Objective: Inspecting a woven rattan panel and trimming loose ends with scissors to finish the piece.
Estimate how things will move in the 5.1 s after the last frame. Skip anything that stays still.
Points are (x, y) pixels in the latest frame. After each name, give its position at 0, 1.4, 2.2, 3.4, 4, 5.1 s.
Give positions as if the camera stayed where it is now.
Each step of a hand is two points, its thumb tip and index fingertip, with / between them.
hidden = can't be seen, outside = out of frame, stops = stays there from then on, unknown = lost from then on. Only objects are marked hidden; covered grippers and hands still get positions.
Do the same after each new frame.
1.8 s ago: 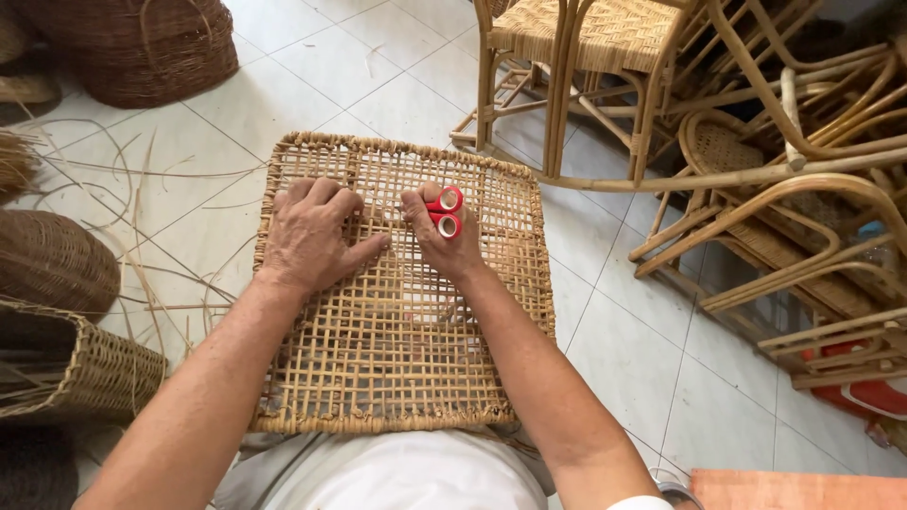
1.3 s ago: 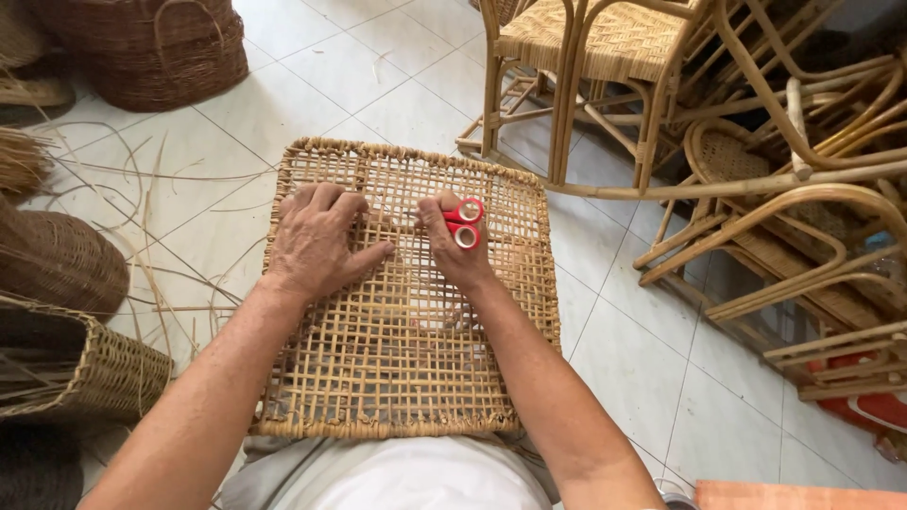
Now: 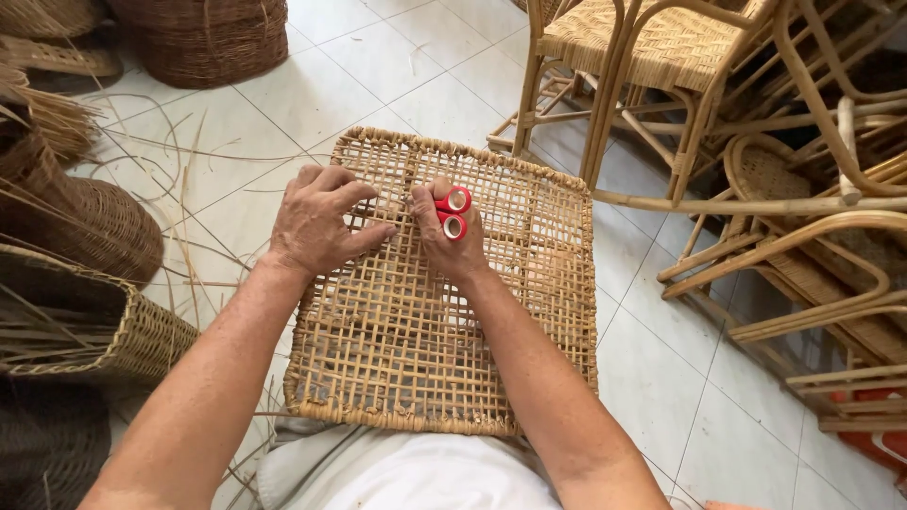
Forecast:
red-handled scissors: (446, 210) (413, 211) (405, 214) (622, 249) (604, 243) (567, 227)
woven rattan panel: (445, 283) (449, 287) (446, 301) (430, 275) (426, 283) (431, 286)
left hand: (393, 226)/(373, 197) (372, 231)/(342, 191) (362, 236)/(339, 191) (543, 251)/(518, 221) (537, 251)/(515, 223) (478, 238)/(460, 208)
right hand: (416, 190)/(416, 210) (377, 193)/(379, 205) (378, 198)/(386, 212) (623, 224)/(589, 228) (586, 216)/(569, 230) (548, 195)/(526, 212)

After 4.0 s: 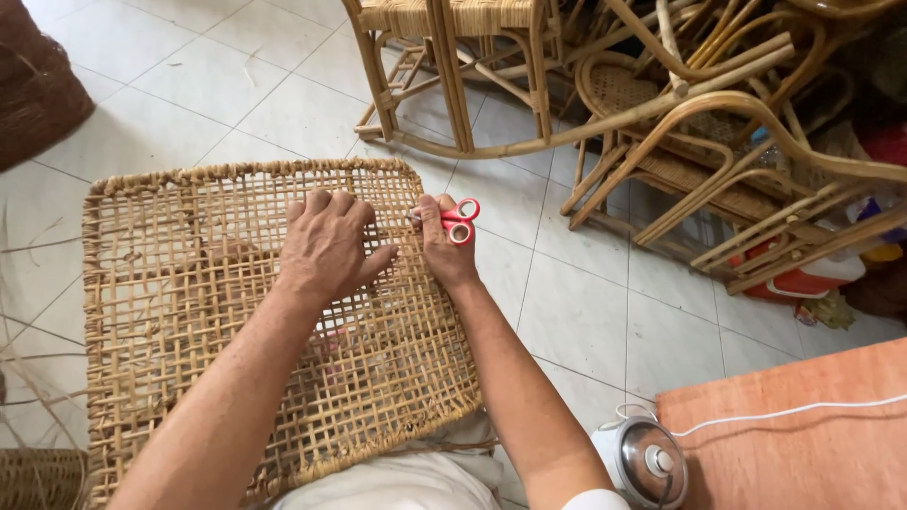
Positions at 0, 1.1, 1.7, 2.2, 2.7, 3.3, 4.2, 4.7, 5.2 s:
red-handled scissors: (451, 218) (400, 216) (394, 217) (383, 221) (361, 221) (369, 224) (336, 223) (270, 227) (263, 231)
woven rattan panel: (276, 323) (279, 326) (281, 326) (285, 321) (294, 318) (295, 319) (287, 318) (292, 320) (294, 320)
left hand: (389, 247)/(360, 225) (312, 257)/(286, 230) (313, 257)/(287, 235) (309, 263)/(279, 227) (267, 267)/(231, 231) (264, 266)/(230, 235) (230, 264)/(179, 233) (208, 275)/(149, 240) (209, 266)/(171, 246)
right hand: (421, 197)/(412, 215) (364, 191)/(354, 213) (353, 197)/(350, 221) (337, 200)/(335, 222) (316, 206)/(324, 227) (324, 203)/(322, 224) (283, 207)/(287, 226) (218, 215)/(223, 232) (207, 223)/(218, 238)

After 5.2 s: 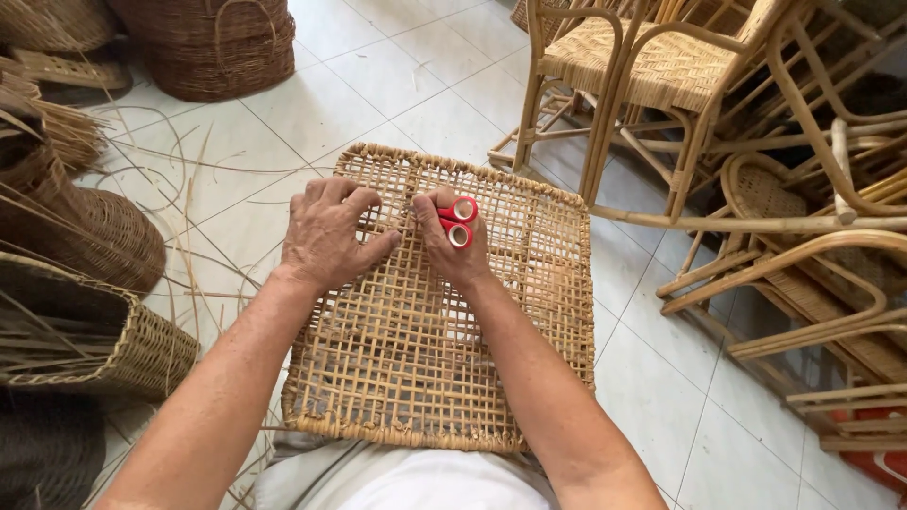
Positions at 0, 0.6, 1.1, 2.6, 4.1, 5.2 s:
red-handled scissors: (452, 218) (464, 227) (500, 327) (587, 245) (609, 254) (536, 237)
left hand: (401, 232)/(375, 206) (393, 228)/(357, 194) (371, 233)/(341, 202) (497, 245)/(491, 219) (486, 245)/(472, 213) (476, 243)/(457, 214)
right hand: (416, 198)/(415, 212) (426, 205)/(423, 222) (449, 315)/(449, 325) (565, 222)/(550, 232) (597, 224)/(577, 232) (508, 213)/(502, 225)

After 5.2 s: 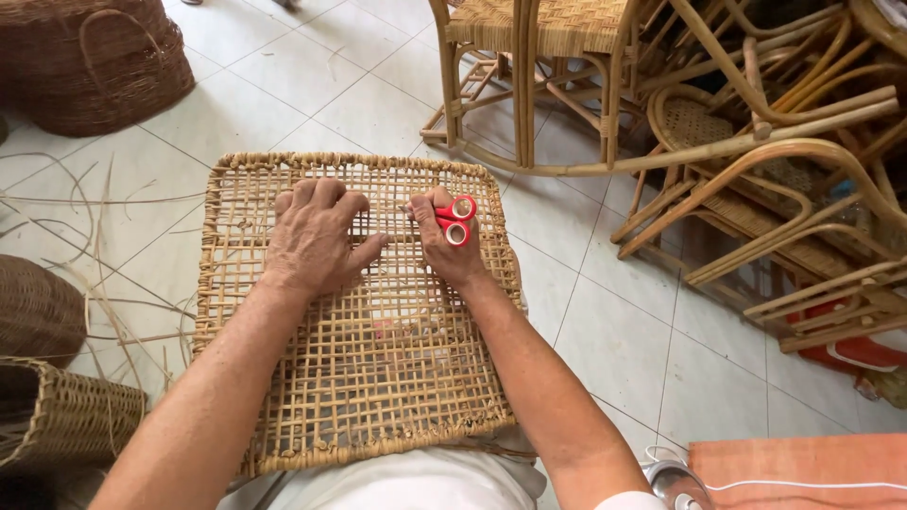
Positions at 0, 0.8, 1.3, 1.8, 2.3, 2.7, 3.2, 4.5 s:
red-handled scissors: (448, 217) (410, 219) (377, 211) (372, 216) (374, 221) (335, 217) (329, 219) (452, 272)
woven rattan panel: (357, 309) (358, 309) (363, 309) (364, 310) (360, 311) (363, 308) (365, 312) (376, 303)
left hand: (385, 236)/(361, 209) (328, 238)/(295, 211) (326, 241)/(295, 216) (330, 242)/(295, 220) (309, 242)/(268, 217) (282, 251)/(236, 218) (281, 247)/(238, 217) (294, 235)/(281, 211)
right hand: (413, 198)/(411, 212) (363, 200)/(363, 214) (329, 196)/(332, 211) (329, 200)/(337, 218) (323, 206)/(323, 223) (286, 205)/(294, 222) (279, 206)/(288, 223) (407, 256)/(404, 266)

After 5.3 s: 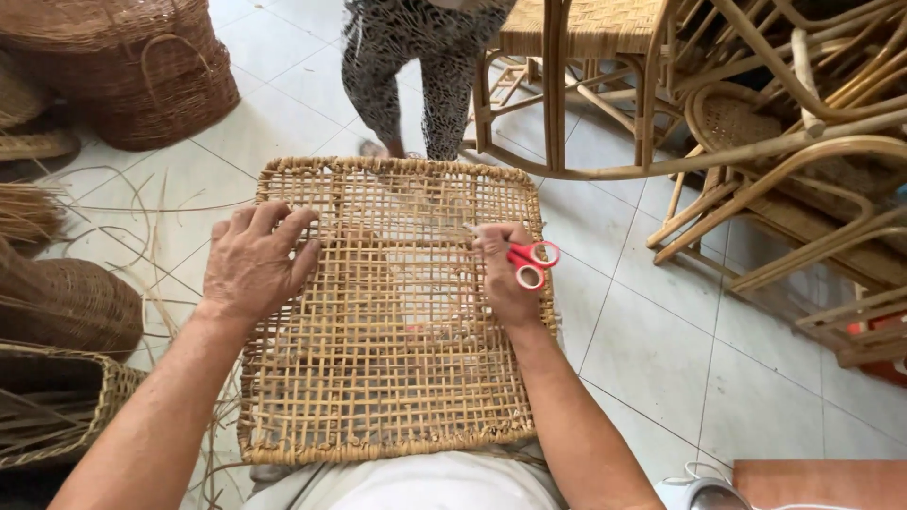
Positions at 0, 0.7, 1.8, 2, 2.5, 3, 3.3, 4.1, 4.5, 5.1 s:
red-handled scissors: (522, 256) (567, 235) (548, 225) (549, 225) (553, 228) (495, 216) (477, 215) (490, 218) (457, 217) (427, 209)
woven rattan panel: (397, 309) (371, 315) (368, 315) (369, 316) (372, 320) (375, 320) (375, 320) (377, 318) (380, 319) (386, 324)
left hand: (320, 239)/(310, 214) (392, 241)/(381, 213) (478, 242)/(460, 218) (477, 241)/(460, 218) (462, 244)/(445, 215) (420, 242)/(398, 215) (419, 241)/(396, 214) (413, 246)/(390, 213) (376, 247)/(347, 213) (374, 245)/(350, 222)
right hand: (483, 226)/(477, 232) (560, 206)/(532, 213) (531, 199)/(515, 214) (531, 199)/(515, 214) (538, 201)/(517, 216) (466, 190)/(452, 210) (442, 194)/(437, 212) (458, 190)/(447, 210) (422, 190)/(414, 210) (389, 195)/(391, 213)

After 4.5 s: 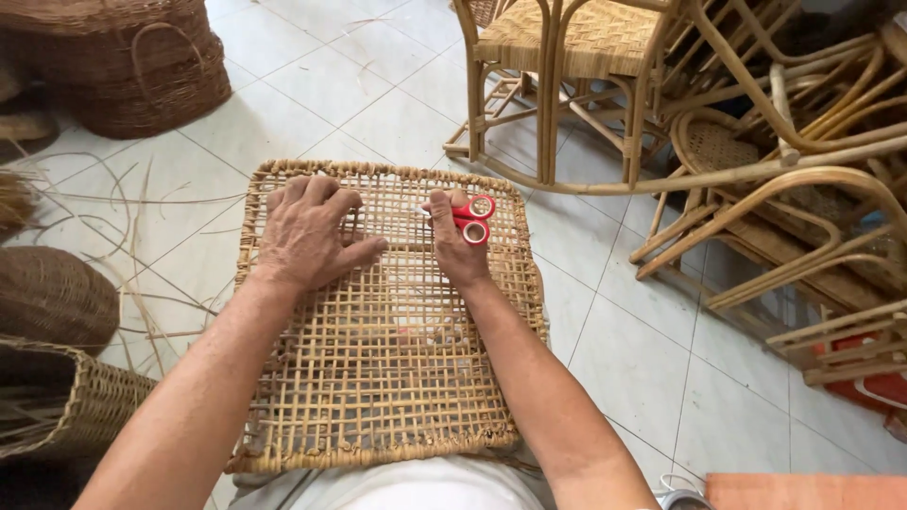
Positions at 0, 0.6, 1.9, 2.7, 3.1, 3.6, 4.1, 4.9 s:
red-handled scissors: (465, 215) (435, 207) (394, 205) (401, 208) (361, 207) (344, 206) (465, 259) (558, 257)
left hand: (383, 241)/(356, 206) (381, 238)/(358, 215) (344, 241)/(312, 209) (333, 228)/(293, 200) (299, 234)/(258, 203) (301, 232)/(269, 203) (300, 225)/(302, 197) (411, 232)/(405, 205)
right hand: (433, 187)/(422, 206) (399, 190)/(399, 208) (351, 184)/(351, 207) (361, 181)/(356, 205) (312, 186)/(315, 209) (298, 187)/(307, 208) (420, 244)/(415, 257) (548, 223)/(520, 225)

